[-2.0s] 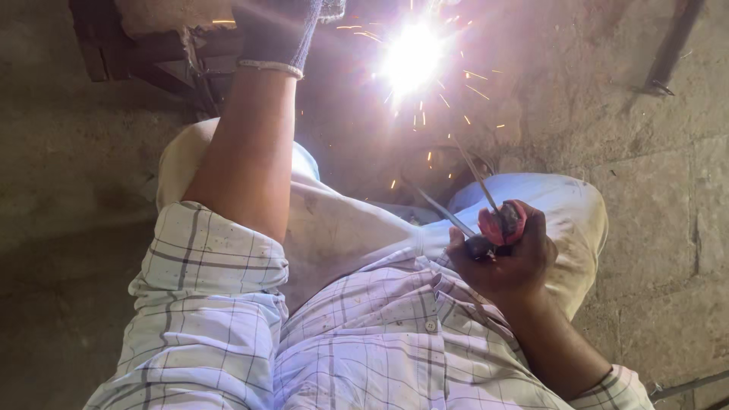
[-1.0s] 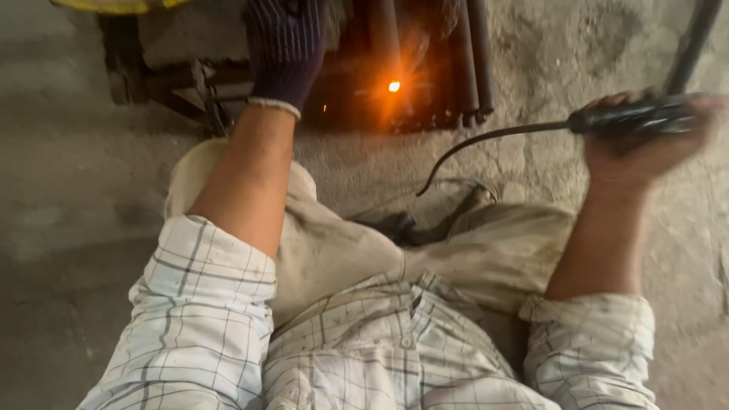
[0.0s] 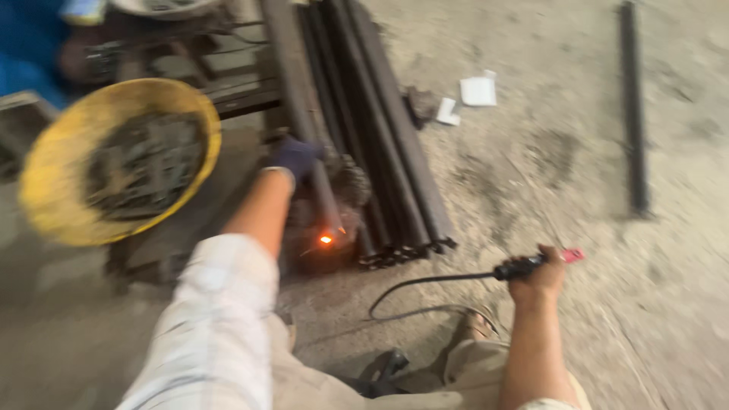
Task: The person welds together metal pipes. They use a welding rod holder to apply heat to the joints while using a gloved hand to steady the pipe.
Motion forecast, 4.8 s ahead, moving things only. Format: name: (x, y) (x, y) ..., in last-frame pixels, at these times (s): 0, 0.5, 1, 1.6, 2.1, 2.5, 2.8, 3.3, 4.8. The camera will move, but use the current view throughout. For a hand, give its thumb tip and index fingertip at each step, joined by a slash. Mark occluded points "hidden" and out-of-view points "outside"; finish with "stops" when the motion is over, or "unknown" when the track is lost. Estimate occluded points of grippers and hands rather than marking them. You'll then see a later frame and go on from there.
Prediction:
red and black welding rod holder: (538, 263) (531, 287) (532, 286) (541, 274) (543, 268) (530, 259) (519, 250) (508, 241) (492, 231)
dark metal pipe: (298, 102) (412, 92) (597, 4) stops
dark metal pipe: hidden hidden hidden (362, 122) (365, 118) (346, 92) (342, 94) (334, 140) (287, 132)
left hand: (314, 144)/(299, 145) (442, 89)/(424, 56) (471, 141)/(454, 122) (396, 207)/(373, 201) (404, 209)/(376, 198) (389, 193)/(377, 192) (375, 157)/(373, 159) (365, 271)/(331, 238) (337, 223)/(295, 191)
right hand: (543, 244)/(535, 249) (539, 271)/(533, 274) (539, 269)/(535, 276) (546, 257)/(542, 265) (547, 252)/(543, 258) (534, 242)/(532, 249) (521, 232)/(521, 242) (506, 222)/(506, 231) (485, 218)/(484, 222)

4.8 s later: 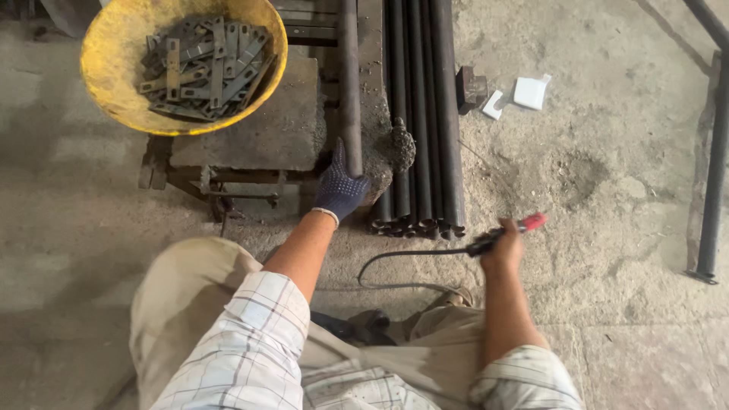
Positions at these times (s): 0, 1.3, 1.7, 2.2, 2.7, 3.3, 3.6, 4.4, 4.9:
red and black welding rod holder: (507, 233) (499, 194) (502, 178) (490, 174) (518, 179) (521, 169) (530, 155) (519, 150) (520, 149)
dark metal pipe: (350, 74) (333, 85) (340, 91) (342, 78) (350, 91) (371, 106) (374, 123) (356, 124) (362, 130)
left hand: (369, 176)/(339, 133) (370, 155)/(329, 123) (367, 158)/(332, 128) (367, 159)/(340, 135) (364, 152)/(345, 137) (329, 144)/(342, 142) (331, 150)/(352, 157) (359, 153)/(365, 156) (340, 153)/(358, 158)
right hand: (504, 220)/(502, 224) (493, 179)/(498, 183) (494, 167)/(499, 171) (480, 168)/(488, 167) (509, 167)/(516, 169) (509, 163)/(521, 162) (514, 153)/(527, 146) (502, 147)/(518, 141) (500, 145)/(517, 141)

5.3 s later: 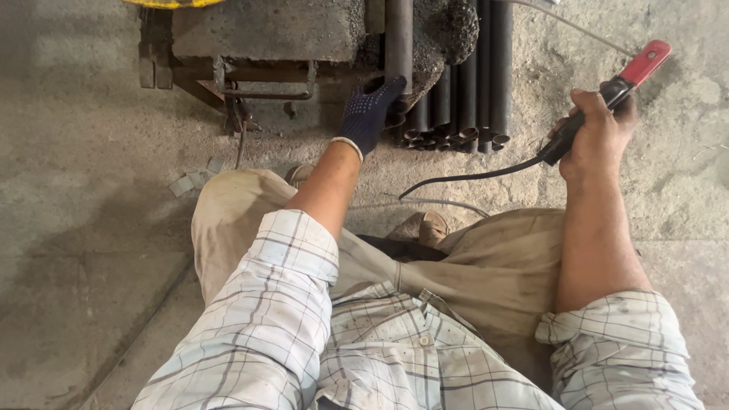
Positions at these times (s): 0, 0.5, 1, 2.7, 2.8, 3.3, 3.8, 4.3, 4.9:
red and black welding rod holder: (605, 101) (601, 99) (596, 99) (612, 122) (610, 119) (570, 141) (506, 170) (502, 165) (499, 167)
dark metal pipe: (399, 41) (401, 40) (399, 43) (390, 53) stops
flat metal strip with holes: hidden hidden hidden hidden (372, 60) (403, 82) stops
left hand: (401, 79)/(404, 85) (404, 86)/(400, 90) (408, 109)/(404, 90) outside (322, 60)/(326, 65) (369, 81)/(366, 75) (374, 83)/(369, 79) (374, 85)/(369, 72) (376, 82)/(370, 73)
right hand: (580, 94)/(604, 90) (576, 92)/(601, 87) (572, 92)/(597, 86) (604, 112)/(615, 106) (600, 108)/(611, 100) (520, 162)/(564, 132) (465, 194)/(504, 145) (455, 190)/(502, 138) (456, 190)/(501, 142)

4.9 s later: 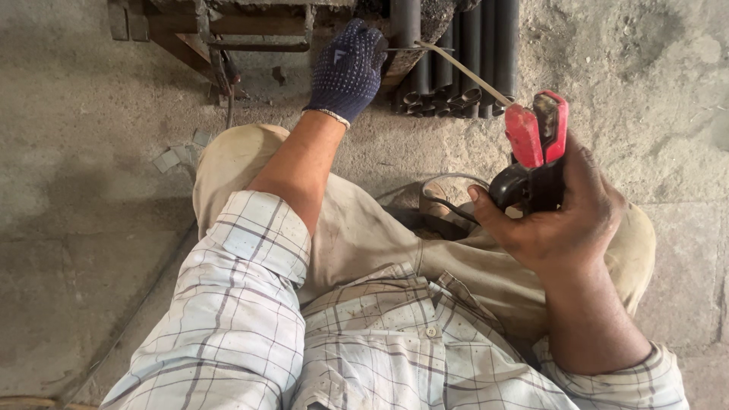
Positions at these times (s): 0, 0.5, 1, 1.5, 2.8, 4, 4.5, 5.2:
red and black welding rod holder: (533, 158) (529, 159) (514, 161) (524, 166) (520, 184) (513, 180) stops
left hand: (381, 48)/(375, 36) (382, 46)/(376, 37) (383, 45)/(379, 43) (383, 50)/(380, 34) (376, 50)/(377, 42) (386, 49)/(384, 49) stops
right hand: (481, 182)/(538, 130) (474, 183)/(540, 125) (464, 188)/(526, 129) (476, 192)/(529, 146) (474, 207)/(526, 161) (465, 203)/(517, 146) stops

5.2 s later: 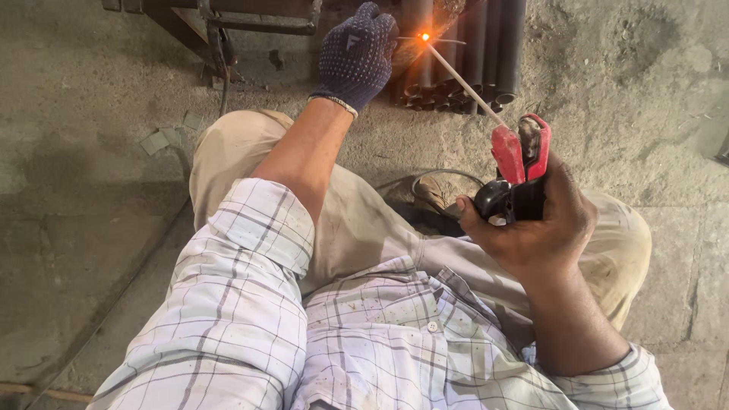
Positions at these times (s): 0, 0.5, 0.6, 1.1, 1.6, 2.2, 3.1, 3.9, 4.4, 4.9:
red and black welding rod holder: (518, 173) (519, 173) (518, 172) (520, 170) (517, 168) (622, 128) (598, 91) (596, 88) (611, 83) (611, 81)
flat metal strip with holes: (429, 40) (431, 40) (431, 40) hidden hidden (422, 51) (426, 107) stops
left hand: (389, 34)/(387, 33) (382, 39)/(389, 34) (382, 36)/(389, 31) (385, 33)/(388, 31) (390, 32)/(391, 33) (382, 51)/(386, 29) (331, 24)/(328, 13) (343, 33)/(346, 26) (346, 21)/(343, 17) (346, 20)/(341, 15)
right hand: (467, 197)/(528, 144) (468, 196)/(527, 141) (467, 195)/(522, 142) (467, 195)/(529, 142) (467, 191)/(523, 140) (542, 153)/(608, 120) (540, 161)/(627, 53) (541, 143)/(592, 62) (553, 142)/(618, 53) (560, 141)/(624, 39)

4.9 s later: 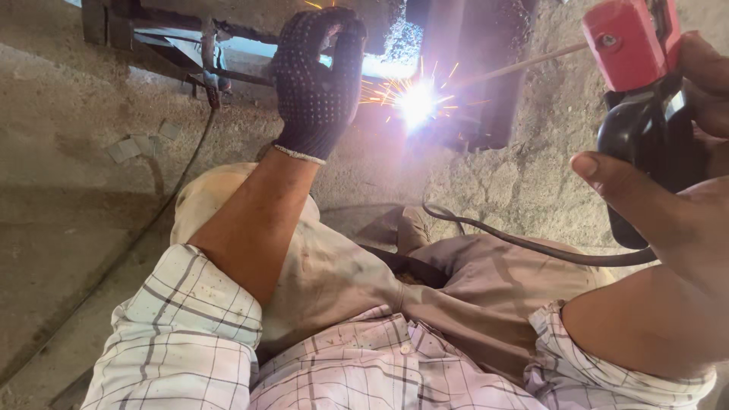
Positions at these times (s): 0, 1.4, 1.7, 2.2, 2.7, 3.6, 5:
red and black welding rod holder: (641, 102) (670, 126) (678, 130) (676, 128) (678, 130) (665, 126) (619, 199)
dark metal pipe: (442, 43) (442, 43) (442, 43) (442, 43) (442, 43) hidden outside
flat metal strip with holes: (438, 116) (438, 116) (438, 116) (438, 116) (438, 116) hidden (373, 118)
left hand: (356, 27)/(352, 22) (358, 27)/(359, 16) (355, 34)/(347, 23) (365, 27)/(364, 18) (364, 26)/(357, 13) (355, 19)/(350, 8) outside
right hand: (582, 163)/(658, 58) (608, 176)/(656, 131) (604, 173)/(680, 102) (609, 166)/(703, 95) (613, 174)/(705, 96) (618, 172)/(658, 160) (624, 174)/(632, 173)

